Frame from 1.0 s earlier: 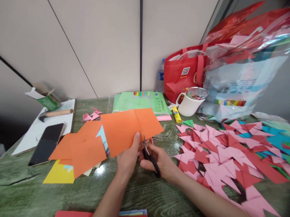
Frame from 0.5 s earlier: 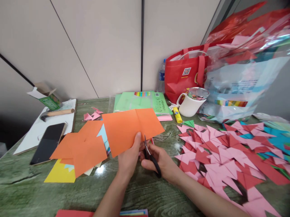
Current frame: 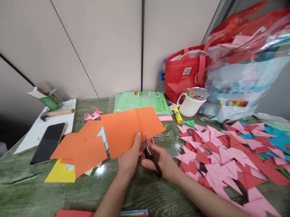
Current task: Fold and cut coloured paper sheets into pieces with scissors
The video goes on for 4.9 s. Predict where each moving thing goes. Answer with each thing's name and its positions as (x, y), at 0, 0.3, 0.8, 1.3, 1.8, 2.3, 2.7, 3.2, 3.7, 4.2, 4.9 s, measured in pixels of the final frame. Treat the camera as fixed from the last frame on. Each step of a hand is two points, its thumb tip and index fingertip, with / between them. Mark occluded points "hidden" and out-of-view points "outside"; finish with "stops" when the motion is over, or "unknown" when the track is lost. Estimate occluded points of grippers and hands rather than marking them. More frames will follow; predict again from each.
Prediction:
creased orange paper sheet: (131, 129) (131, 129) (131, 129) (133, 130) (134, 131) (134, 130) (134, 130) (134, 129) (138, 130) stops
left hand: (139, 133)/(141, 135) (139, 133)/(139, 133) (139, 133)/(138, 131) (140, 134)/(139, 133) (140, 135)/(139, 134) (141, 135)/(141, 135) (140, 135)/(141, 135) (139, 134)/(136, 132) (140, 134)/(135, 130) stops
right hand: (141, 164)/(143, 156) (141, 166)/(141, 154) (140, 163)/(142, 155) (141, 164)/(142, 151) (141, 163)/(142, 151) (141, 162)/(142, 152) (141, 159)/(143, 154) (141, 157)/(145, 155) (142, 158)/(146, 149) (143, 156)/(143, 145) (142, 157)/(146, 151)

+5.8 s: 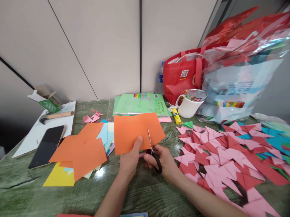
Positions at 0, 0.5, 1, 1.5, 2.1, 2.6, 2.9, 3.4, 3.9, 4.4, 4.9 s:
black-handled scissors: (153, 154) (153, 154) (154, 154) (161, 157) (171, 138) (168, 140) (168, 141) (146, 162) (150, 160) stops
creased orange paper sheet: (138, 133) (138, 133) (139, 133) (120, 129) (147, 155) (139, 144) (139, 134) (119, 130) (131, 132) stops
left hand: (138, 137)/(134, 132) (139, 136)/(138, 135) (139, 136)/(140, 137) (128, 132)/(120, 124) (143, 148)/(143, 143) (132, 137)/(134, 141) (158, 149)/(156, 146) (127, 130)/(127, 126) (138, 136)/(138, 136) (138, 134)/(141, 137) (139, 135)/(142, 138)
right hand: (143, 154)/(146, 153) (143, 155)/(145, 153) (143, 153)/(146, 154) (149, 157)/(150, 152) (167, 132)/(161, 133) (158, 136)/(156, 133) (159, 136)/(159, 135) (140, 177)/(137, 164) (144, 172)/(139, 158) (144, 167)/(140, 156) (143, 172)/(140, 154)

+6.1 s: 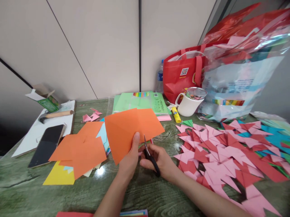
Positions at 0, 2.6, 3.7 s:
left hand: (136, 132)/(138, 133) (140, 136)/(141, 139) (142, 138)/(140, 137)
right hand: (139, 166)/(140, 154) (140, 161)/(142, 151) (140, 158)/(144, 151)

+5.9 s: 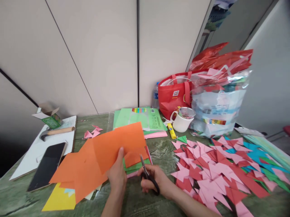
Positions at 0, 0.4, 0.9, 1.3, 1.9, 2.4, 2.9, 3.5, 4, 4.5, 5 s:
black-handled scissors: (148, 175) (142, 198) (143, 197) (159, 164) (159, 164) (162, 161) (163, 165) (171, 157) (160, 170) (149, 180) (152, 177)
creased orange paper sheet: (119, 145) (98, 147) (100, 152) stops
creased orange paper sheet: (136, 157) (136, 157) (136, 157) (136, 152) (137, 154) (130, 154) (141, 172) (149, 152) (127, 146) (130, 148) (135, 149)
left hand: (122, 148)/(116, 147) (106, 149)/(101, 151) (88, 151)/(64, 164) (144, 165)/(140, 148) (134, 152)/(135, 154) (108, 152)/(112, 152) (147, 162)/(152, 165) (145, 160)/(146, 152) (130, 148)/(126, 140) (134, 151)/(128, 142) (140, 153)/(138, 151)
right hand: (140, 185)/(139, 176) outside/(131, 195) (133, 213)/(132, 194) (152, 160)/(154, 155) (151, 160)/(153, 156) (158, 156)/(159, 152) (154, 163)/(157, 150) (164, 152)/(167, 145) (150, 170)/(151, 161) (141, 194)/(140, 179) (144, 185)/(144, 173)

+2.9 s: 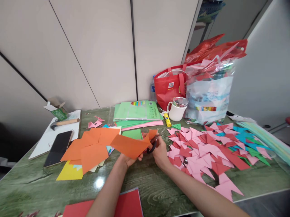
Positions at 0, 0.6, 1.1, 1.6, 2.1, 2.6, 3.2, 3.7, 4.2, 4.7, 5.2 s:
black-handled scissors: (154, 143) (162, 138) (151, 146) (141, 154) (143, 151) stops
creased orange paper sheet: (134, 145) (140, 130) (121, 124) (124, 125) (129, 128) stops
left hand: (141, 141)/(145, 145) (138, 138)/(140, 133) (125, 129)/(122, 124) (129, 132)/(125, 126) (135, 135)/(133, 134) (134, 135)/(133, 134) (134, 135)/(134, 135) stops
right hand: (146, 141)/(150, 132) (156, 133)/(159, 129) (142, 146)/(144, 141) (134, 163)/(134, 154) (136, 156)/(138, 150) (135, 156)/(137, 150) (135, 157)/(137, 151) (135, 156)/(137, 150) (135, 155)/(138, 151) (135, 155)/(138, 152) (136, 154)/(138, 149)

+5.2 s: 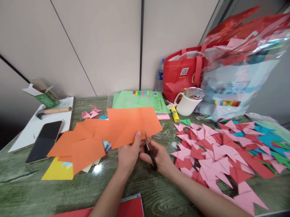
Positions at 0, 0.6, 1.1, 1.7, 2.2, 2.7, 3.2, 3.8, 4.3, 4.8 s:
right hand: (140, 156)/(141, 149) (140, 156)/(140, 150) (139, 156)/(141, 151) (139, 154)/(143, 153) (140, 154)/(142, 147) (141, 153)/(143, 147) (141, 153)/(143, 148) (141, 153)/(147, 151) (141, 152)/(146, 151) (141, 152)/(144, 150)

